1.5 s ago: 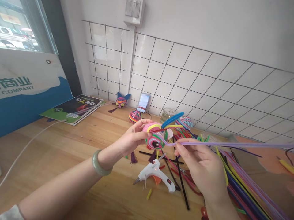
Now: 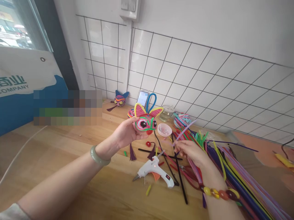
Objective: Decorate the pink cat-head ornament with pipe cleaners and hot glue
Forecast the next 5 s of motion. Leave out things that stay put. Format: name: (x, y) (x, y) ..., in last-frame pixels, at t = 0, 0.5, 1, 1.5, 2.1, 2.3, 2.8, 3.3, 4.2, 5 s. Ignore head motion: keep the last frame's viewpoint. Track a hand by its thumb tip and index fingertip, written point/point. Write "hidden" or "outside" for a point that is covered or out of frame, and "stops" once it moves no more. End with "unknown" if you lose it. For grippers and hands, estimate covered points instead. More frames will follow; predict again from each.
pink cat-head ornament: (146, 123) (151, 126) (137, 112) (144, 120) (145, 122) stops
light purple pipe cleaner: (184, 131) (168, 143) stops
white hot glue gun: (153, 169) (152, 169) (165, 144) (192, 137) (182, 141) (181, 140) (180, 139) stops
left hand: (141, 119)/(147, 121) (151, 128)/(151, 118) (140, 116)/(137, 104) (150, 127)/(145, 110) (152, 133)/(147, 111) (154, 133)/(148, 111) stops
right hand: (173, 141)/(178, 149) (159, 175)/(164, 175) (171, 144)/(171, 153) (193, 145)/(191, 162) (181, 150)/(181, 159) (180, 150)/(178, 153) (180, 150)/(178, 156) (180, 152)/(182, 159) (180, 151)/(178, 141) (180, 151)/(178, 139)

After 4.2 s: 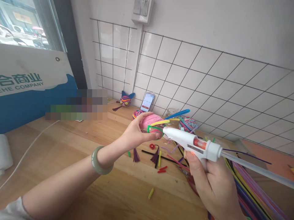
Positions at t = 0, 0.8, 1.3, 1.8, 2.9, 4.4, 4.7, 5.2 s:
pink cat-head ornament: (153, 126) (153, 126) (152, 126) (152, 124) (151, 121) (162, 141) stops
light purple pipe cleaner: (176, 147) (176, 147) (176, 147) (176, 147) (186, 137) hidden hidden hidden
white hot glue gun: (191, 142) (192, 142) (192, 142) (199, 138) (143, 172) stops
left hand: (161, 136)/(154, 114) (161, 136)/(154, 114) (161, 136)/(154, 114) (159, 130)/(152, 112) (155, 125)/(150, 111) (172, 151)/(167, 130) (169, 141)/(167, 130) (167, 142)/(165, 131)
right hand: (188, 155)/(185, 145) (188, 155)/(186, 143) (189, 155)/(187, 143) (199, 147)/(191, 148) (169, 150)/(167, 152) (175, 151)/(169, 144) (174, 152)/(169, 144) (172, 152)/(167, 145)

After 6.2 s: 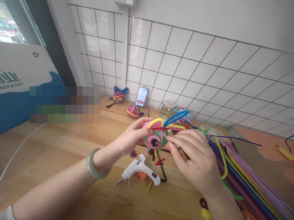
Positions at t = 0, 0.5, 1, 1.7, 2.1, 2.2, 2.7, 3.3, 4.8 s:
right hand: (172, 144)/(168, 142) (170, 144)/(167, 139) (169, 144)/(165, 141) (167, 143)/(165, 139) (167, 143)/(164, 139) (166, 143)/(163, 139) (164, 141)/(161, 139) (161, 142)/(158, 138) (160, 143)/(156, 138)

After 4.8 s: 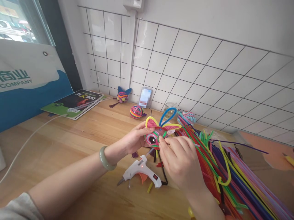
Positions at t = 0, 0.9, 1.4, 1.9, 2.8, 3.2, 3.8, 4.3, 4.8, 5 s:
pink cat-head ornament: (156, 136) (156, 136) (155, 139) (155, 138) (155, 139) (154, 142) stops
light purple pipe cleaner: hidden (203, 157) (211, 168) (208, 173) (169, 153) (211, 173) (210, 172) (162, 147) stops
left hand: (156, 129)/(157, 127) (154, 128)/(157, 128) (156, 130)/(159, 131) (155, 128)/(159, 128) (156, 129)/(159, 130) (157, 133)/(160, 135) (158, 135)/(161, 138) (159, 135)/(161, 136) (158, 134)/(161, 135) (157, 133)/(160, 134)
right hand: (163, 145)/(159, 139) (163, 148)/(158, 144) (163, 151)/(161, 149) (163, 149)/(161, 148) (164, 150)/(159, 150) (167, 155)/(157, 155) (162, 156)/(161, 157) (165, 153)/(164, 155) (167, 152)/(164, 156) (164, 153)/(162, 159)

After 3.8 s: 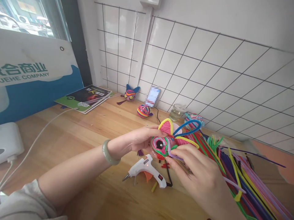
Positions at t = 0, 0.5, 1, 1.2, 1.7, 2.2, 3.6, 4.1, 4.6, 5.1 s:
pink cat-head ornament: (164, 144) (164, 144) (163, 143) (163, 143) (162, 148) (162, 150) (164, 157) (165, 160) (166, 157) (166, 156)
light purple pipe cleaner: (225, 179) (173, 148) (172, 147) (170, 147) (168, 149) (168, 150) (186, 167) (188, 170) (190, 169) (230, 178)
left hand: (168, 135)/(170, 139) (169, 136)/(170, 137) (168, 135)/(171, 136) (168, 134)/(170, 135) (169, 140)/(171, 141) (171, 143)/(171, 144) (172, 150)/(172, 151) (174, 153)/(173, 153) (174, 150)/(174, 149) (174, 148)/(174, 149)
right hand: (172, 157)/(171, 158) (176, 155)/(174, 156) (178, 153)/(175, 157) (174, 155)/(172, 160) (173, 158)/(169, 163) (174, 161)/(167, 165) (175, 166)/(173, 171) (174, 169)/(174, 176) (176, 168)/(176, 173) (177, 166)/(165, 165)

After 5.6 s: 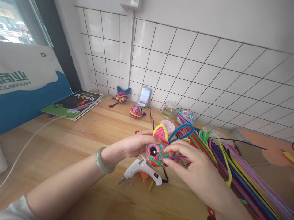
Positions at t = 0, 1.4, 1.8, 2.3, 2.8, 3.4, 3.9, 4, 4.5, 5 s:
pink cat-head ornament: (157, 151) (158, 150) (158, 149) (157, 150) (157, 149) (155, 133) (157, 136) (155, 133) (147, 122) (140, 115)
light purple pipe cleaner: (180, 157) (180, 156) (180, 156) (179, 156) (177, 154) (177, 122) (177, 124) (173, 121) (160, 108) (151, 101)
white hot glue gun: (140, 168) (140, 168) (140, 168) (140, 168) (140, 168) (140, 168) (140, 168) (140, 168) (140, 168) (148, 152)
left hand: (164, 140)/(164, 143) (162, 137)/(163, 141) (163, 135)/(164, 143) (166, 143)/(165, 144) (166, 144)/(164, 143) (156, 126)/(158, 125) (158, 128)/(162, 132) (155, 125)/(161, 129) (145, 115)/(150, 118) (138, 109)/(142, 111)
right hand: (167, 157)/(163, 156) (165, 157)/(159, 153) (165, 156)/(158, 153) (164, 157)/(159, 154) (164, 155)/(161, 153) (171, 145)/(170, 151) (174, 135)/(170, 134) (172, 136)/(171, 144) (150, 180)/(150, 178) (153, 157)/(150, 161)

